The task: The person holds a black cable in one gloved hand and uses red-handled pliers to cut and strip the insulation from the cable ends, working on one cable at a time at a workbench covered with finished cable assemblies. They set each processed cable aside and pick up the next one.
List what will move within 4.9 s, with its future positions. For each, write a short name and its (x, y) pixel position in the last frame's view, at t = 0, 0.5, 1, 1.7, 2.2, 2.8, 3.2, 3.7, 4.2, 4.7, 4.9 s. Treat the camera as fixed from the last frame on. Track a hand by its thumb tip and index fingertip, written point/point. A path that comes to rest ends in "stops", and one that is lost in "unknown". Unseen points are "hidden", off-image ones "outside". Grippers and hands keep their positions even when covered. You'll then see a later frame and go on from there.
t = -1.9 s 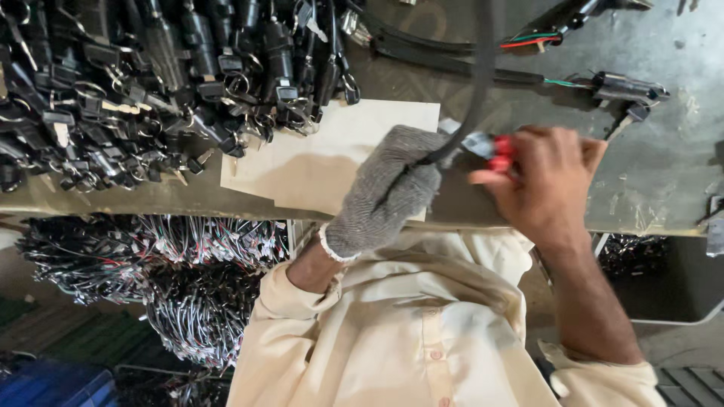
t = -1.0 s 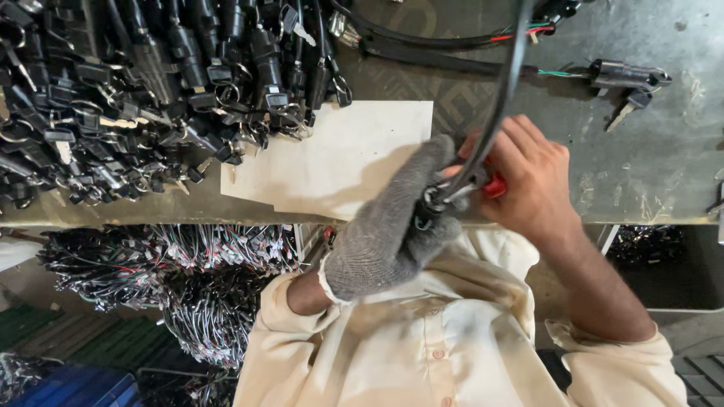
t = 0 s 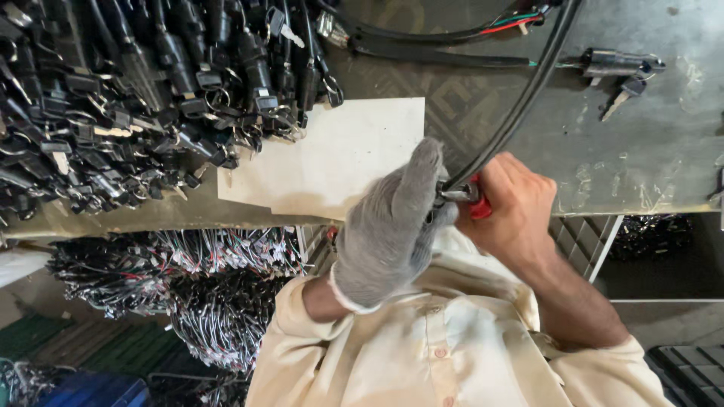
red-handled needle-nose pliers: (476, 199) (467, 170) (485, 129) stops
black ignition switch cable: (515, 119) (411, 188) hidden hidden hidden hidden hidden hidden hidden hidden hidden
black ignition switch cable: (439, 38) (439, 38) (419, 104) (393, 191) (405, 194) (590, 296) (568, 221) (337, 169) (348, 188) (376, 125) (417, 105)
left hand: (434, 202)/(426, 147) (399, 217)/(388, 155) (312, 143)/(269, 101) (435, 168)/(455, 146) (452, 221)/(449, 189) (530, 322)/(531, 300) (464, 243)/(484, 229) (438, 185)/(427, 157) (448, 194)/(429, 171) (452, 194)/(432, 158) (433, 194)/(403, 128)
right hand: (457, 198)/(469, 176) (448, 156)/(472, 142) (536, 4)/outside (428, 285)/(415, 282) (430, 217)/(430, 201) outside/(666, 260) outside/(702, 111) (446, 194)/(451, 157) (455, 192)/(454, 161) (459, 196)/(453, 166) (461, 184)/(455, 155)

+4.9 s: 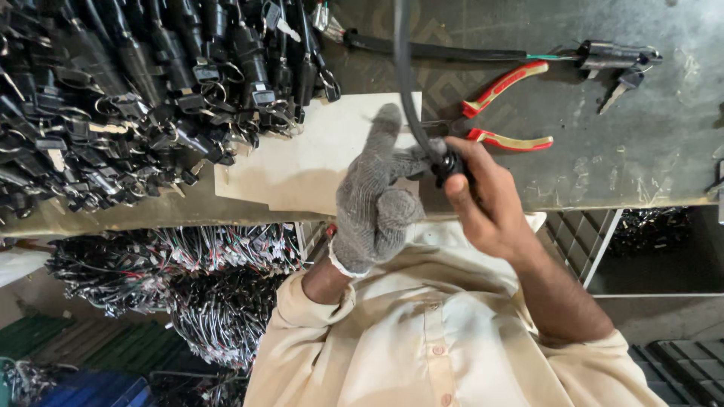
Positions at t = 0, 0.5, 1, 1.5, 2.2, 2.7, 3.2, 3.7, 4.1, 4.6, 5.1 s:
red-handled needle-nose pliers: (473, 122) (473, 122) (473, 122) (500, 125) (479, 184) (468, 183) (479, 188) (472, 186) (470, 185) (462, 144) (464, 133)
black ignition switch cable: (407, 102) (448, 108) (460, 104) (477, 76) (568, 191) (517, 110) (518, 106) (520, 120) (545, 181) (389, 112) hidden
black ignition switch cable: (492, 54) (492, 54) (492, 54) (492, 54) (492, 54) (492, 54) (492, 54) (492, 54) (492, 54) (492, 54) (515, 32)
left hand: (421, 189)/(392, 124) (459, 206)/(465, 163) (457, 217)/(462, 197) (414, 170)/(429, 142) (446, 233)/(453, 179) (432, 220)/(415, 159) (426, 199)/(415, 155) (433, 218)/(425, 148) (438, 241)/(440, 184) (344, 166)/(328, 145) (311, 141)/(287, 119)
right hand: (451, 180)/(445, 151) (458, 194)/(437, 182) (462, 218)/(431, 184) (489, 158)/(518, 92) (443, 179)/(482, 159) (459, 193)/(457, 158) (472, 195)/(483, 168) (453, 185)/(466, 163) (453, 186)/(462, 159) (433, 174)/(471, 122) (479, 43)/(503, 25)

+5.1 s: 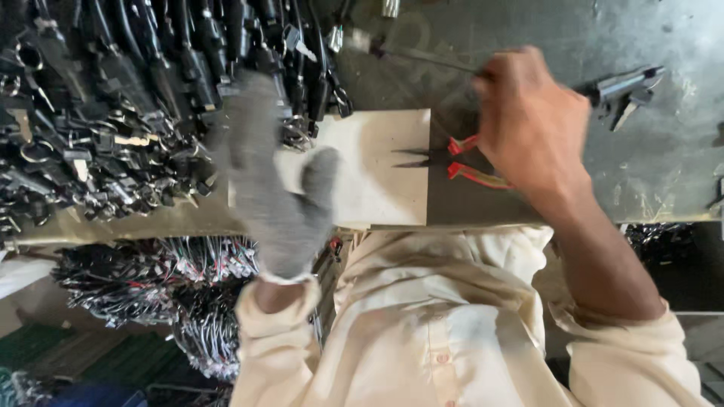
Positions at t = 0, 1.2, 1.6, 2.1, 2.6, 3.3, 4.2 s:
black ignition switch cable: (486, 75) (461, 217) (439, 227) (439, 212) (444, 224) (438, 216) (446, 219)
left hand: (316, 158)/(295, 138) (430, 208)/(424, 174) (429, 221)/(443, 190) (415, 214)/(432, 177) (435, 235)/(449, 201) (435, 225)/(431, 181) (432, 236)/(436, 196)
right hand: (467, 74)/(487, 60) (439, 221)/(437, 218) (422, 216)/(425, 199) (433, 211)/(433, 197) (448, 220)/(441, 209) (442, 209)/(453, 201) (444, 226)/(455, 217)

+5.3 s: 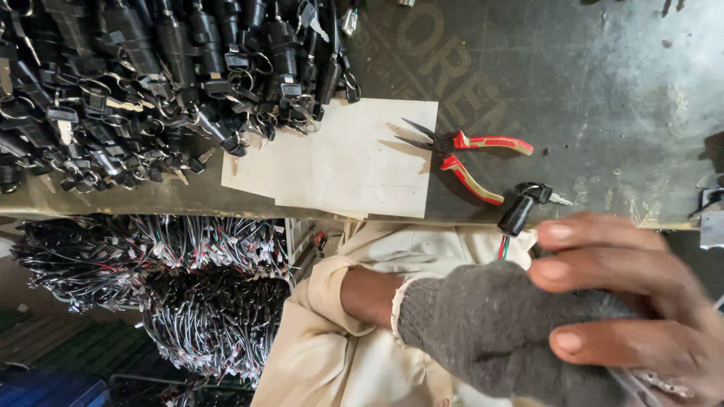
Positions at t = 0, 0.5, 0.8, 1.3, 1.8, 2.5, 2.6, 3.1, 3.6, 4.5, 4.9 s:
black ignition switch cable: (543, 311) (626, 343) (565, 294) (343, 115) (318, 220) (338, 222) (337, 225) (349, 172) (372, 130) (338, 189) (380, 76)
left hand: (550, 365)/(576, 339) (591, 395)/(610, 364) (499, 303)/(514, 277) (432, 181)/(430, 162) (433, 220)/(429, 193) (435, 214)/(423, 189) (437, 213)/(422, 185) (447, 206)/(432, 161) (456, 201)/(425, 138) (459, 218)/(461, 201) (407, 171)/(419, 138)
right hand: (597, 396)/(566, 337) outside/(617, 329) outside/(609, 260) (435, 214)/(440, 172) (454, 196)/(447, 167) (450, 195)/(461, 162) (447, 199)/(456, 167) (447, 204)/(455, 172) (468, 183)/(453, 178) (462, 218)/(438, 179) (433, 202)/(488, 135)

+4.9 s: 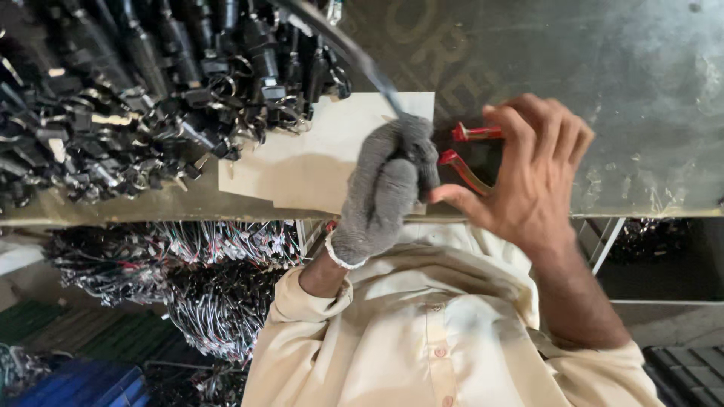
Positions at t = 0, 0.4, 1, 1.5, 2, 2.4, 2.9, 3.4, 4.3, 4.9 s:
red-handled needle-nose pliers: (457, 145) (547, 146) (481, 191) (469, 198) (487, 184) (490, 193) (521, 181) (515, 184) (466, 193) (449, 198)
black ignition switch cable: (368, 68) (468, 103) (498, 108) (475, 114) (536, 115) (528, 112) (530, 111) (529, 115) (507, 123) (508, 119)
left hand: (400, 168)/(414, 131) (428, 200)/(444, 176) (427, 210)/(427, 151) (432, 219)/(408, 167) (427, 213)/(404, 146) (447, 227)/(439, 157) (445, 229)/(447, 161) (436, 230)/(442, 163) (418, 232)/(412, 164) (428, 215)/(409, 161)
right hand: (430, 199)/(486, 125) (518, 184)/(521, 154) (438, 185)/(478, 167) (459, 203)/(464, 165) (483, 194)/(492, 164) (470, 180)/(488, 175) (525, 139)/(546, 140) (514, 154)/(553, 170) (449, 187)/(458, 164) (445, 197)/(443, 179)

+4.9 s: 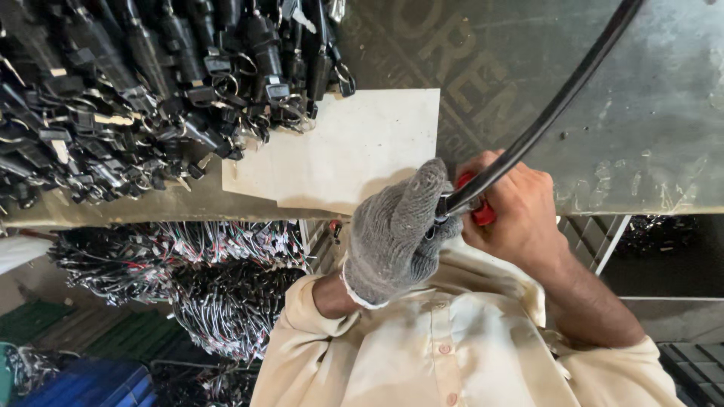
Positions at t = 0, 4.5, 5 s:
red-handled needle-nose pliers: (476, 203) (471, 127) (471, 127)
black ignition switch cable: hidden outside (674, 62)
left hand: (451, 222)/(435, 164) (405, 161)/(402, 125) (507, 198)/(489, 131)
right hand: (467, 201)/(467, 182) outside (684, 56)/(619, 86)

